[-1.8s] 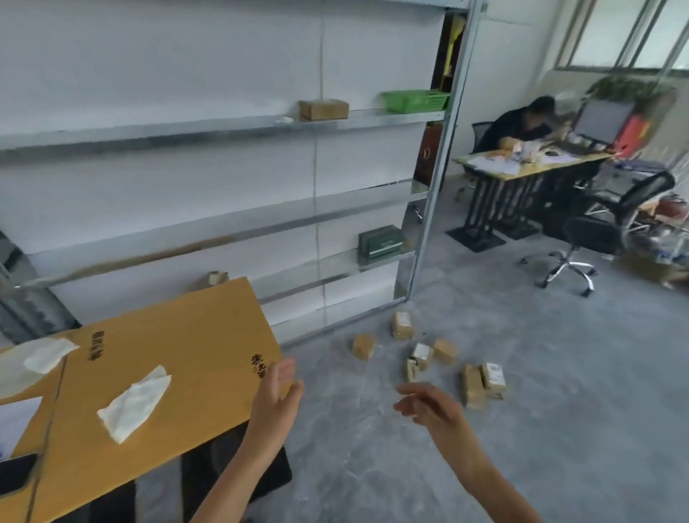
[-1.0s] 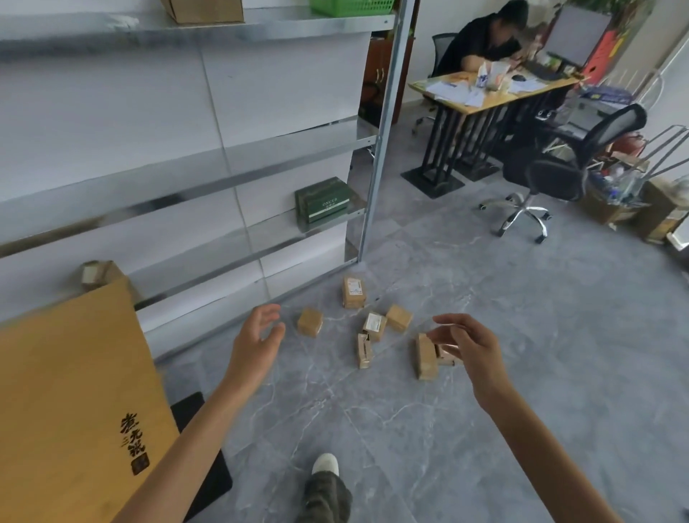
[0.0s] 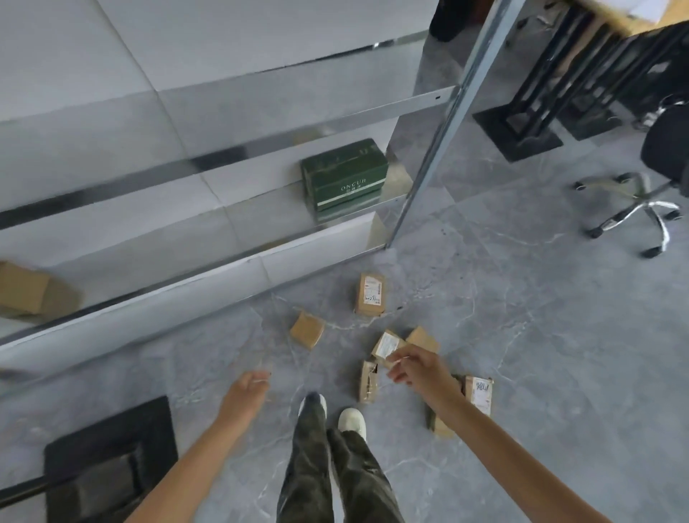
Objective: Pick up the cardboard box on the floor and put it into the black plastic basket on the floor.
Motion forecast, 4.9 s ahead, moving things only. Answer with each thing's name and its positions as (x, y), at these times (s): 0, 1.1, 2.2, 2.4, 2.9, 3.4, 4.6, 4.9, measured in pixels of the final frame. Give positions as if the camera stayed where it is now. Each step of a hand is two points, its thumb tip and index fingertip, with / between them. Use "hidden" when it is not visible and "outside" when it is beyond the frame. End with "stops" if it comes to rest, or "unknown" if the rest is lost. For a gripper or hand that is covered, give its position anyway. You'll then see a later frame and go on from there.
cardboard box marked 9500: (307, 330) (325, 337) hidden hidden hidden hidden hidden hidden
left hand: (264, 384)/(268, 379) (314, 318)/(309, 330) unknown
right hand: (407, 362)/(388, 361) (341, 325)/(344, 337) unknown

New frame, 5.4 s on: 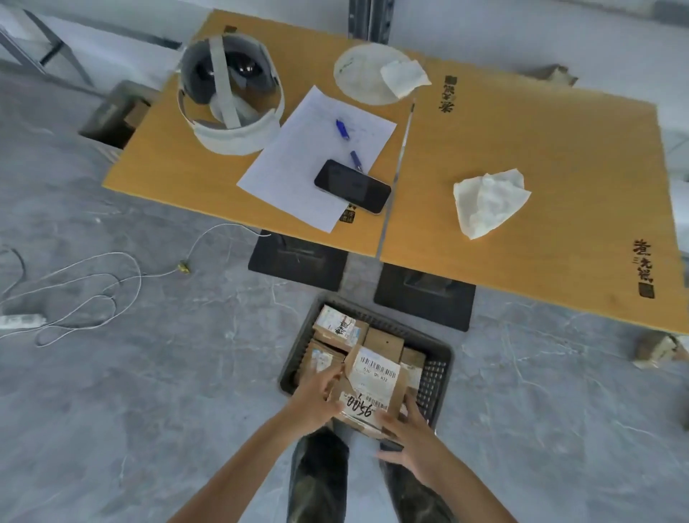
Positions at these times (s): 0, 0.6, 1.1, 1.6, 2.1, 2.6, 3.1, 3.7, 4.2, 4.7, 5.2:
cardboard box marked 9500: (369, 389) (320, 357) (315, 352) (315, 345) (305, 352) hidden hidden hidden hidden hidden hidden
left hand: (343, 404)/(343, 364) (308, 366)/(308, 364) (313, 368)/(314, 369) (309, 366)/(312, 363) (331, 302)/(338, 306) unknown
right hand: (368, 414)/(389, 385) (327, 371)/(340, 361) (330, 365)/(335, 351) (329, 363)/(335, 350) (340, 301)/(334, 299) unknown

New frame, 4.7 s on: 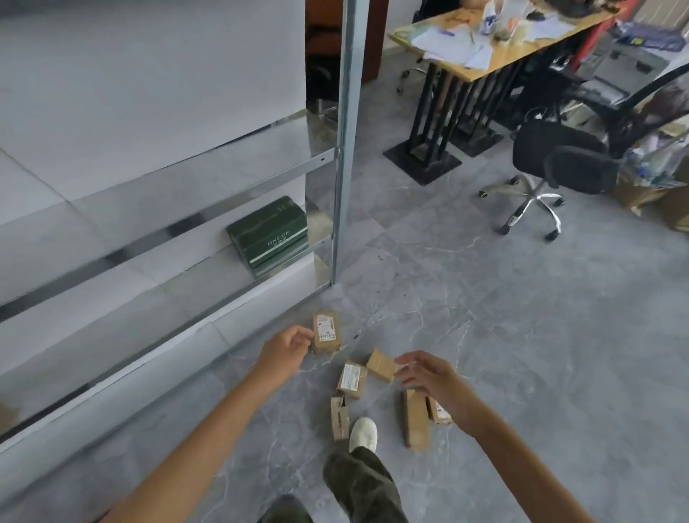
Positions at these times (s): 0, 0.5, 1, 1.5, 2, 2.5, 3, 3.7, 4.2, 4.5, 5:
cardboard box marked 100291: (326, 331) (326, 331) (327, 331) (335, 255) (307, 104) (121, 205) outside hidden hidden hidden hidden
left hand: (304, 339)/(313, 335) (306, 336)/(303, 330) (319, 350)/(319, 343) (316, 264)/(314, 261) (270, 94)/(252, 99) outside unknown
right hand: (412, 362)/(396, 364) (347, 331)/(343, 329) (337, 337)/(340, 334) (354, 269)/(358, 262) (363, 114)/(364, 112) (99, 248)/(171, 133) unknown

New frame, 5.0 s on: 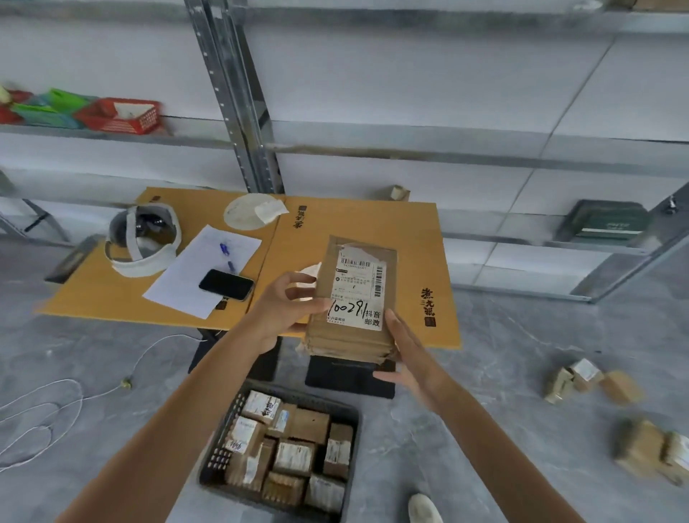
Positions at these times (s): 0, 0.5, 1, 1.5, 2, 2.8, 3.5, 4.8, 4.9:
cardboard box marked 100291: (353, 299) (282, 340) (271, 438) (293, 418) (293, 413) (293, 413) (293, 413) hidden hidden
left hand: (331, 302)/(317, 281) (272, 359)/(254, 323) (259, 440)/(249, 433) (279, 430)/(277, 417) (298, 417)/(300, 408) (283, 201)/(290, 196) (296, 238)/(307, 214) outside outside
right hand: (383, 312)/(378, 307) (299, 372)/(311, 370) (287, 433)/(304, 434) (306, 426)/(316, 418) (303, 419)/(307, 407) (323, 223)/(298, 212) (416, 264)/(387, 254) outside outside

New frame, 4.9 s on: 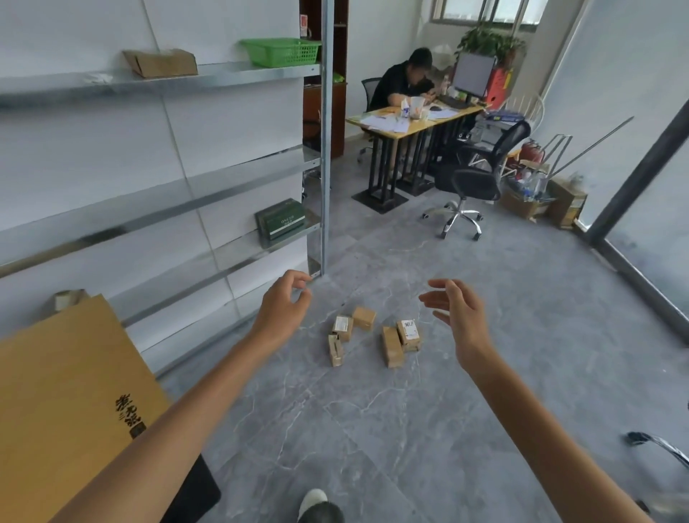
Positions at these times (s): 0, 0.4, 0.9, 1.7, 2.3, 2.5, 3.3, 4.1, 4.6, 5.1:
flat cardboard box with torn label: (335, 350) (335, 350) (335, 350) (335, 350) (347, 284) (364, 220) (351, 98) (346, 136) (329, 159) (260, 289)
left hand: (308, 288)/(311, 279) (300, 251)/(304, 250) (332, 254)/(333, 257) (337, 345)/(323, 345) (345, 283)/(342, 279) (355, 215)/(354, 211) (350, 76)/(338, 76) (346, 123)/(336, 123) (328, 155)/(320, 165) (255, 310)/(247, 311)
right hand: (448, 286)/(428, 284) (386, 257)/(373, 259) (383, 235)/(375, 237) (348, 340)/(348, 341) (351, 280)/(358, 281) (366, 208)/(368, 211) (360, 100)/(358, 114) (360, 138)/(359, 122) (359, 156)/(348, 154) (319, 290)/(290, 272)

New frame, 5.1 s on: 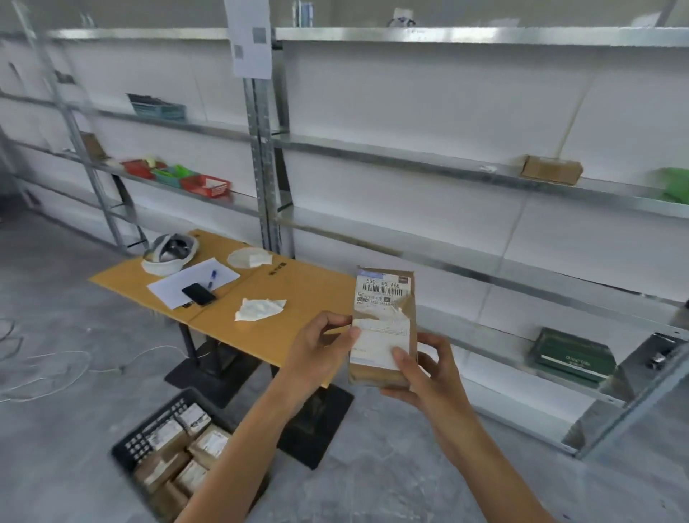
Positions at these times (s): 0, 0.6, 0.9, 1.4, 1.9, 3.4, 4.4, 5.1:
flat cardboard box with torn label: (383, 327) (264, 297) (241, 266) (194, 263) (153, 307) (143, 450) hidden hidden
left hand: (357, 327)/(356, 324) (239, 300)/(240, 298) (220, 268)/(218, 266) (169, 249)/(168, 246) (137, 293)/(140, 289) (136, 454)/(141, 454) (192, 213)/(198, 183) (436, 414)/(462, 388)
right hand: (393, 355)/(408, 336) (270, 308)/(283, 297) (252, 275)/(258, 261) (197, 272)/(204, 260) (160, 308)/(165, 300) (162, 450)/(182, 438) (201, 243)/(187, 245) outside

